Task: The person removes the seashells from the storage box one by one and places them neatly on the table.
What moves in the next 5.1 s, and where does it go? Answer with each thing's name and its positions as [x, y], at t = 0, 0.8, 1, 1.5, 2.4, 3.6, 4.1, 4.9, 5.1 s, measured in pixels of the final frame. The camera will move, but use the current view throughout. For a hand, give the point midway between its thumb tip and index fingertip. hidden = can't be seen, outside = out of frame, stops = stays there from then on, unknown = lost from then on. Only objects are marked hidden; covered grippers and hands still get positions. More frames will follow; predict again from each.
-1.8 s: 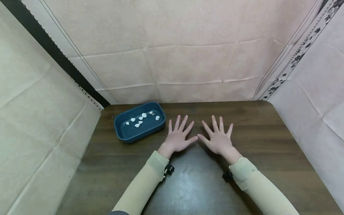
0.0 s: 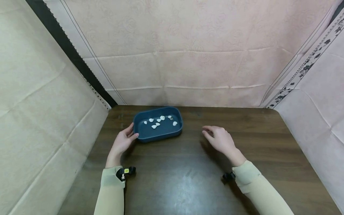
dark blue plastic storage box: [158, 124] [173, 125] stops
small white seashell: [157, 124] [173, 125] [173, 125] [172, 125] [172, 125] [186, 124] [206, 132] [207, 139] [207, 139]
small white seashell: [159, 120] hidden hidden hidden hidden [174, 122] stops
small white seashell: [175, 124] hidden hidden hidden hidden hidden [190, 128] stops
rounded white seashell: [162, 118] hidden hidden hidden hidden [178, 120] stops
left hand: [135, 128] [149, 124] [149, 125] unknown
right hand: [201, 130] [174, 124] [170, 125] [167, 127] [165, 127] [183, 123] [204, 131] [204, 140] [205, 140]

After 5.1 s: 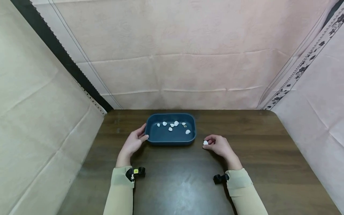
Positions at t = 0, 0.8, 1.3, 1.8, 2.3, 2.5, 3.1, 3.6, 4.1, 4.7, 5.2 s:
right hand: [203, 144] [202, 143] [203, 143] [204, 143] [205, 140] [207, 137] [184, 125] [171, 125] stops

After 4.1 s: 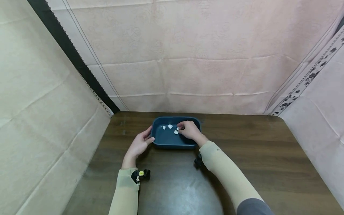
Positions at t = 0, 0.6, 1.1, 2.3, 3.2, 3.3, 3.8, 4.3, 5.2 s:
small white seashell: [178, 128] [178, 128] [176, 127] [173, 127] [185, 124] [191, 124] [208, 133] [217, 142] [216, 147]
right hand: [177, 128] [176, 129] [176, 129] [172, 128] [184, 124] [189, 124] [207, 133] [216, 142] [215, 147]

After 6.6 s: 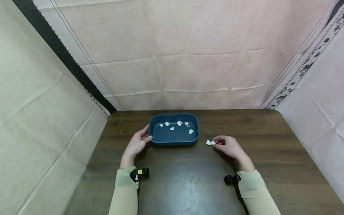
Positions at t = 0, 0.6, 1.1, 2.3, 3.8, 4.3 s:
small white seashell: [191, 131] [191, 131] [191, 131] hidden hidden [175, 135]
right hand: [212, 143] [213, 143] [215, 139] [178, 126] [173, 133] [172, 136]

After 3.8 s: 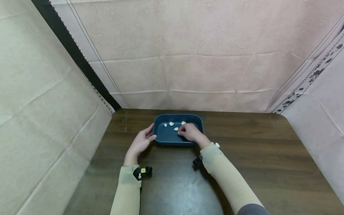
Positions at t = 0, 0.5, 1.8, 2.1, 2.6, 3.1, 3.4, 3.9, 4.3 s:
small white seashell: hidden [179, 136] [190, 124] [196, 126] [207, 132] [221, 141] [222, 142] stops
right hand: [177, 133] [176, 137] [189, 125] [195, 126] [206, 134] [220, 142] [221, 143] stops

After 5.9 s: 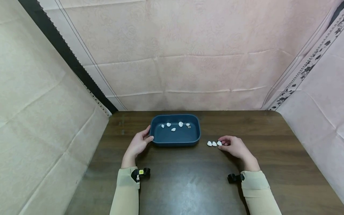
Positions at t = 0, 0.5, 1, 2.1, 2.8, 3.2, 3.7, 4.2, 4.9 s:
right hand: [217, 144] [217, 144] [218, 144] [211, 133] [196, 126] [182, 129] [178, 124] [177, 127] [178, 124]

